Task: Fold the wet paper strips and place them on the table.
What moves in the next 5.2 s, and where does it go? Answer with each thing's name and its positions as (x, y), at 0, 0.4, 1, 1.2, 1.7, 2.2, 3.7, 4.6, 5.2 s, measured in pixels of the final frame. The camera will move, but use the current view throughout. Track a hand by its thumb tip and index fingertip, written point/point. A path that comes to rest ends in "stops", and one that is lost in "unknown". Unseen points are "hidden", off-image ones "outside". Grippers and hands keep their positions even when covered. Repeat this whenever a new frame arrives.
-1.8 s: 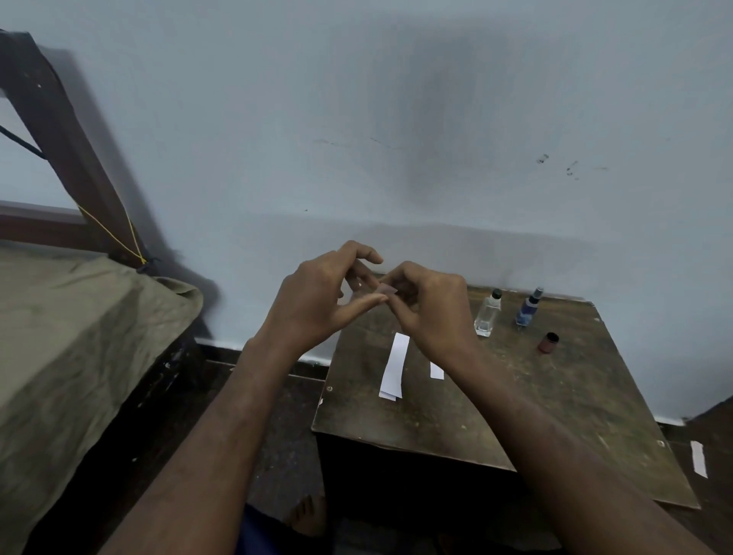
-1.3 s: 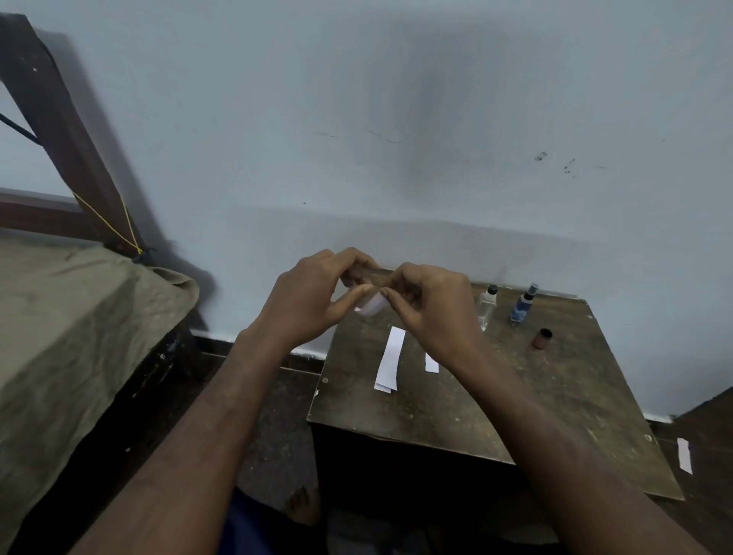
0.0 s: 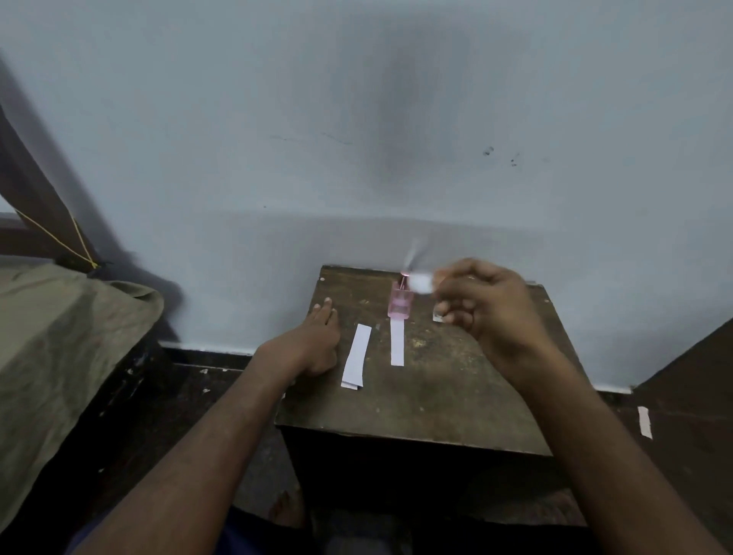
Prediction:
white paper strip: (415, 272) (408, 298) (481, 169) (422, 309) (407, 263) (397, 310) (405, 316) (426, 241) (427, 237)
right hand: (440, 292)/(437, 285) (435, 296)/(434, 296) (497, 232)/(509, 229) (443, 305)/(441, 305) (450, 265)/(451, 265) (429, 303)/(427, 303) (438, 308)/(437, 308) (466, 256)/(478, 259) (466, 258)/(478, 266)

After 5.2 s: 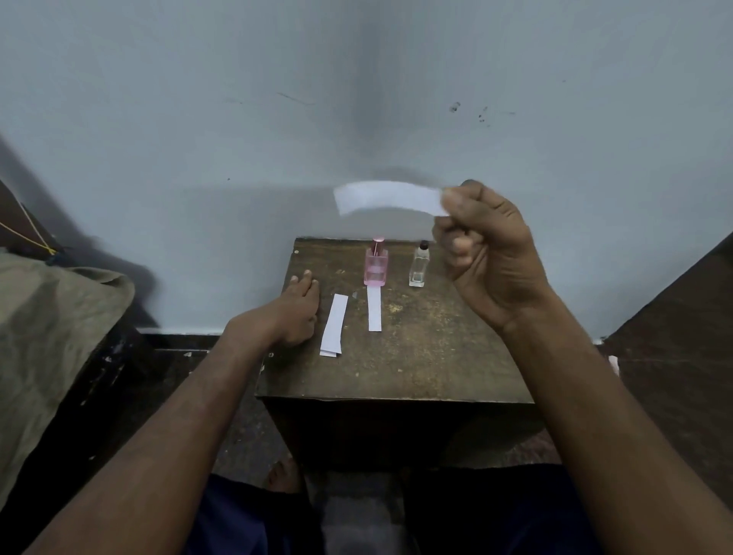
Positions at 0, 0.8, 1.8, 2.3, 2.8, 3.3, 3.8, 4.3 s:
white paper strip: (389, 196) (409, 288) (377, 266) (400, 253) (395, 254) (549, 168) (426, 229) (598, 177)
left hand: (309, 313)/(310, 277) (301, 250)/(310, 254) (289, 211)/(391, 243) (279, 205)/(379, 235) (288, 206)/(380, 237) (295, 206)/(387, 239) (289, 204)/(380, 236) (275, 201)/(370, 227)
right hand: (429, 216)/(441, 223) (422, 274)/(426, 278) (416, 251)/(421, 254) (443, 241)/(444, 244) (438, 243)/(441, 246) (470, 206)/(482, 209) (460, 225)/(474, 231) (488, 206)/(498, 210)

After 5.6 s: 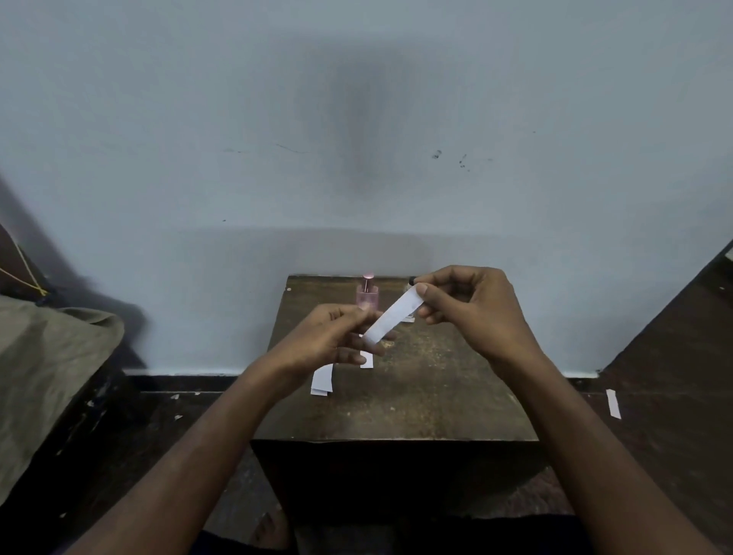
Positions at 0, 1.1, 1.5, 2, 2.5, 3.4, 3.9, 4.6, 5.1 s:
white paper strip: (393, 315) (391, 298) (390, 293) (383, 265) (608, 195) (416, 326) (421, 349) (418, 365) (416, 365)
left hand: (367, 303)/(389, 321) (354, 293)/(352, 292) (351, 291)/(351, 291) (332, 273)/(336, 275) (349, 296)/(357, 306) (416, 402)/(409, 350) (378, 335)/(395, 336) (402, 356)/(404, 375) (393, 357)/(399, 349)
right hand: (422, 288)/(419, 286) (429, 304)/(429, 294) (430, 298)/(428, 295) (433, 270)/(430, 266) (503, 230)/(502, 225) (443, 315)/(442, 314) (454, 332)/(452, 333) (425, 332)/(418, 326) (438, 317)/(433, 310)

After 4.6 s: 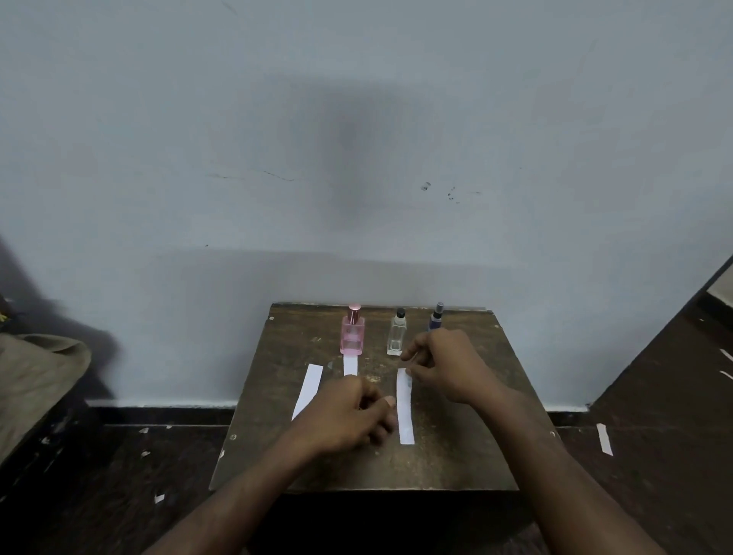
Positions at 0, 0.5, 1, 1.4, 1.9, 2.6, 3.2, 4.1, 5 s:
white paper strip: (404, 406) (403, 407) (403, 407) (403, 407) (403, 407) (403, 407) (405, 379) (404, 369) (388, 369)
clear glass perfume bottle: (396, 334) (396, 334) (396, 334) (399, 331) (398, 330) (398, 337) (415, 317) (406, 332) (401, 335)
metallic pink bottle cap: hidden hidden (456, 351) (434, 312) (401, 299) (403, 314) (424, 296) (412, 308) (408, 314)
left hand: (388, 394)/(390, 416) (378, 395)/(385, 386) (383, 380)/(392, 342) (401, 362)/(393, 317) (408, 361)/(396, 317) (392, 382)/(395, 365) (398, 371)/(396, 350) (398, 365)/(388, 349) (313, 365)/(318, 355)
right hand: (413, 367)/(406, 361) (426, 351)/(421, 344) (451, 356)/(442, 334) (432, 310)/(430, 294) (400, 306)/(409, 292) (397, 335)/(408, 299) (419, 320)/(428, 289) (411, 332)/(413, 308) (352, 362)/(354, 353)

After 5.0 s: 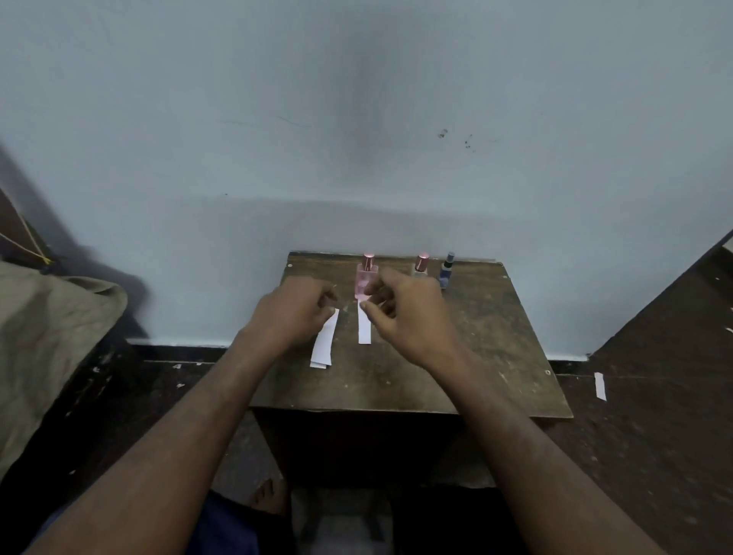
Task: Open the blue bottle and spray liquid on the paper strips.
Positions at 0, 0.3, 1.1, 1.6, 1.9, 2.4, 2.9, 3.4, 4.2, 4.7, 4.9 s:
stack of white paper strips: (324, 340) (321, 338) (320, 305) (313, 298) (311, 305) (313, 307) (308, 317) (327, 318) (313, 334) (332, 331) (329, 316)
white paper strip: hidden hidden hidden hidden hidden hidden (333, 319) (346, 322) (408, 325) (441, 325) (449, 327)
left hand: (331, 306)/(335, 298) (332, 323)/(331, 300) (321, 282)/(320, 276) (318, 266)/(318, 268) (325, 275)/(309, 268) (329, 278)/(314, 266) (331, 286)/(322, 277) (346, 286)/(342, 286) (329, 304)/(325, 309) (334, 294)/(317, 290) (337, 291)/(330, 287)
right hand: (367, 303)/(369, 295) (338, 360)/(338, 362) (327, 329)/(330, 325) (321, 335)/(329, 327) (324, 335)/(329, 331) (326, 337)/(339, 328) (344, 332)/(347, 325) (344, 300)/(340, 300) (418, 305)/(419, 302) (446, 317)/(450, 315) (451, 322)/(458, 319)

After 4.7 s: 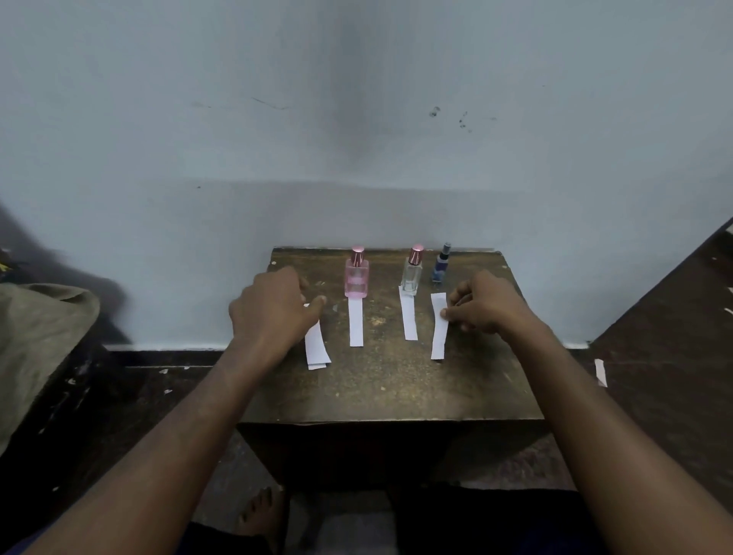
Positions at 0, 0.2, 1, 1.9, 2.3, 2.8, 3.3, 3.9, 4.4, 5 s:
stack of white paper strips: (315, 341) (314, 325) stops
white paper strip: (440, 326) (449, 328) (461, 334) stops
small blue spray bottle: (441, 266) (441, 266) (443, 264) (405, 285) (388, 308) (392, 301) (378, 288) (372, 290) (415, 304) (430, 312)
small clear plastic cap: (446, 248) (446, 248) (448, 248) (412, 269) (394, 275) hidden hidden (460, 241) (443, 279) (481, 290)
left hand: (321, 293)/(302, 289) (324, 290)/(316, 285) (461, 325)/(449, 305) (414, 292)/(412, 283) (397, 282)/(398, 289) (398, 266)/(407, 277) (388, 247)/(405, 273) (376, 266)/(391, 276) (424, 279)/(425, 291) (444, 294)/(433, 294)
right hand: (444, 313)/(449, 311) (450, 318)/(457, 314) (446, 258)/(449, 245) (409, 283)/(418, 276) (396, 269)/(393, 273) (403, 254)/(397, 266) (394, 237)/(389, 253) (464, 236)/(463, 239) (440, 274)/(469, 277) (489, 293)/(488, 289)

